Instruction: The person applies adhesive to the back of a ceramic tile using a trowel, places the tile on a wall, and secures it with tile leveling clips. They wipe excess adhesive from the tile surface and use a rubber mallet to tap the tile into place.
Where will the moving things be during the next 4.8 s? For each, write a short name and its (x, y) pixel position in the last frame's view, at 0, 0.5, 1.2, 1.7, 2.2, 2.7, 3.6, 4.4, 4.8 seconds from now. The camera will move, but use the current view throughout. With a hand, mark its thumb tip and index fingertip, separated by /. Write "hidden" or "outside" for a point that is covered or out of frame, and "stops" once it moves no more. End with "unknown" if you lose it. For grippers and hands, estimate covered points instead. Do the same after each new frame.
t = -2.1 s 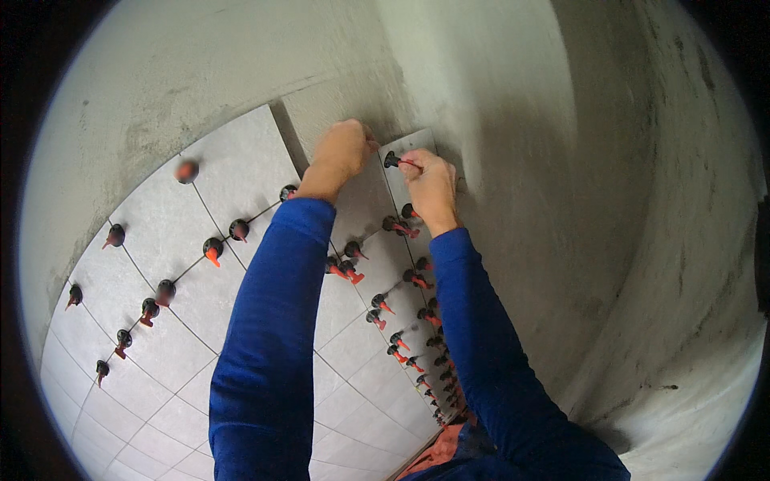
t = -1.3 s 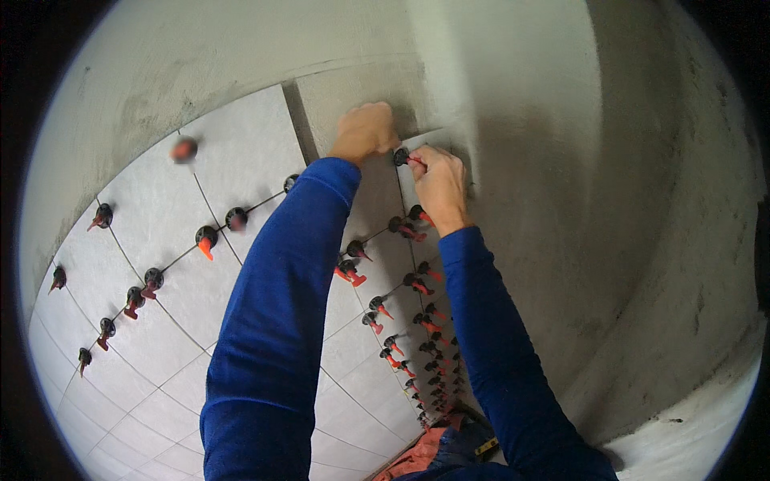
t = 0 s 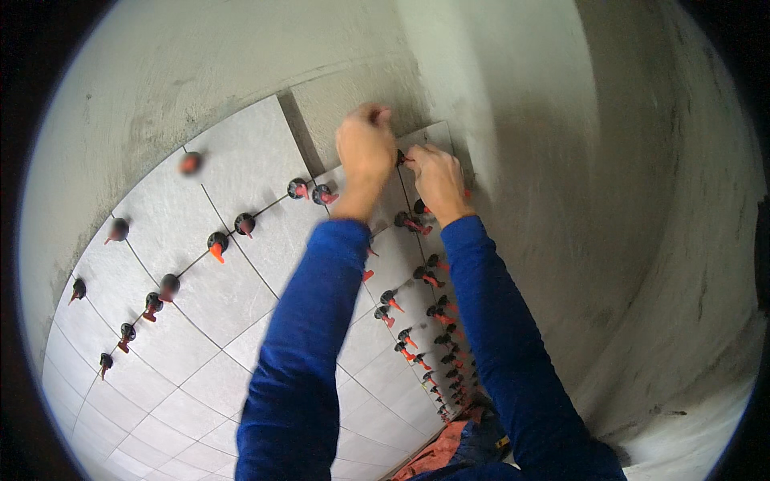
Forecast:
left hand: (384, 123)/(375, 123) (399, 162)/(414, 158) (402, 153)/(417, 148) (399, 161)/(418, 150) (395, 153)/(407, 149) (395, 170)/(413, 170) (393, 289)/(399, 277) outside outside
right hand: (411, 161)/(412, 156) (415, 159)/(414, 157) (411, 157)/(410, 154) (410, 157)/(411, 153) (408, 153)/(410, 153) (413, 159)/(415, 152) (435, 176)/(447, 174) outside outside

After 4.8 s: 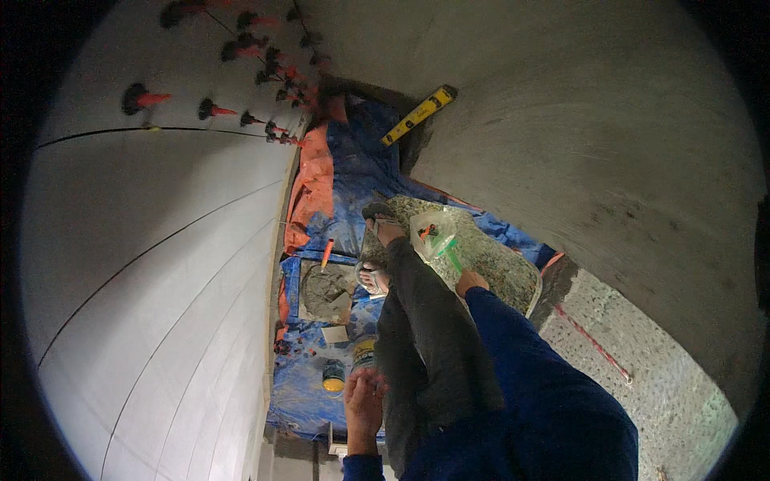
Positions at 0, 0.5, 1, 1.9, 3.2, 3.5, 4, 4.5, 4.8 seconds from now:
green rubber mallet: (450, 250) (448, 252) (479, 293) outside hidden hidden hidden hidden hidden
left hand: (359, 381)/(363, 373) (324, 378)/(334, 369) (346, 401)/(349, 394) outside unknown
right hand: (460, 284)/(466, 279) (460, 287)/(466, 279) (493, 317)/(500, 301) (429, 399)/(406, 258) unknown

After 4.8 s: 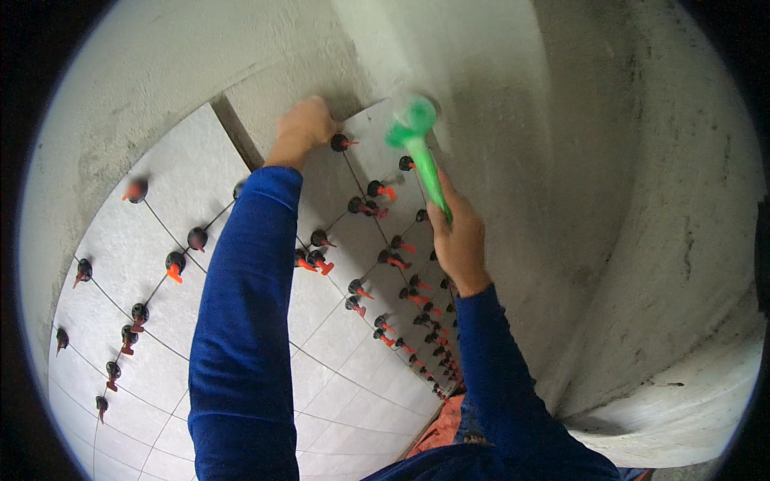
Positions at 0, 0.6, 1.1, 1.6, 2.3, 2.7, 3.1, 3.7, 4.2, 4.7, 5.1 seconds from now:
green rubber mallet: (419, 147) (358, 86) (357, 94) (356, 98) (367, 94) (395, 95) (426, 193) (429, 184) (480, 213) (473, 240) (461, 332)
left hand: (334, 130)/(321, 120) (318, 132)/(305, 120) (320, 132)/(303, 128) (318, 136)/(307, 124) (323, 123)/(313, 117) (325, 125)/(312, 120) (327, 129)/(313, 122) (331, 130)/(322, 122) (330, 122)/(318, 120) (339, 113)/(325, 113) (392, 397)/(387, 395)
right hand: (430, 206)/(439, 174) (390, 101)/(384, 90) (389, 93)/(371, 77) (378, 94)/(382, 90) (393, 103)/(397, 99) (421, 135)/(425, 109) (437, 241)/(446, 214) (440, 232)/(450, 204) (471, 266)/(486, 241) (449, 286)/(469, 252) (439, 346)/(438, 340)

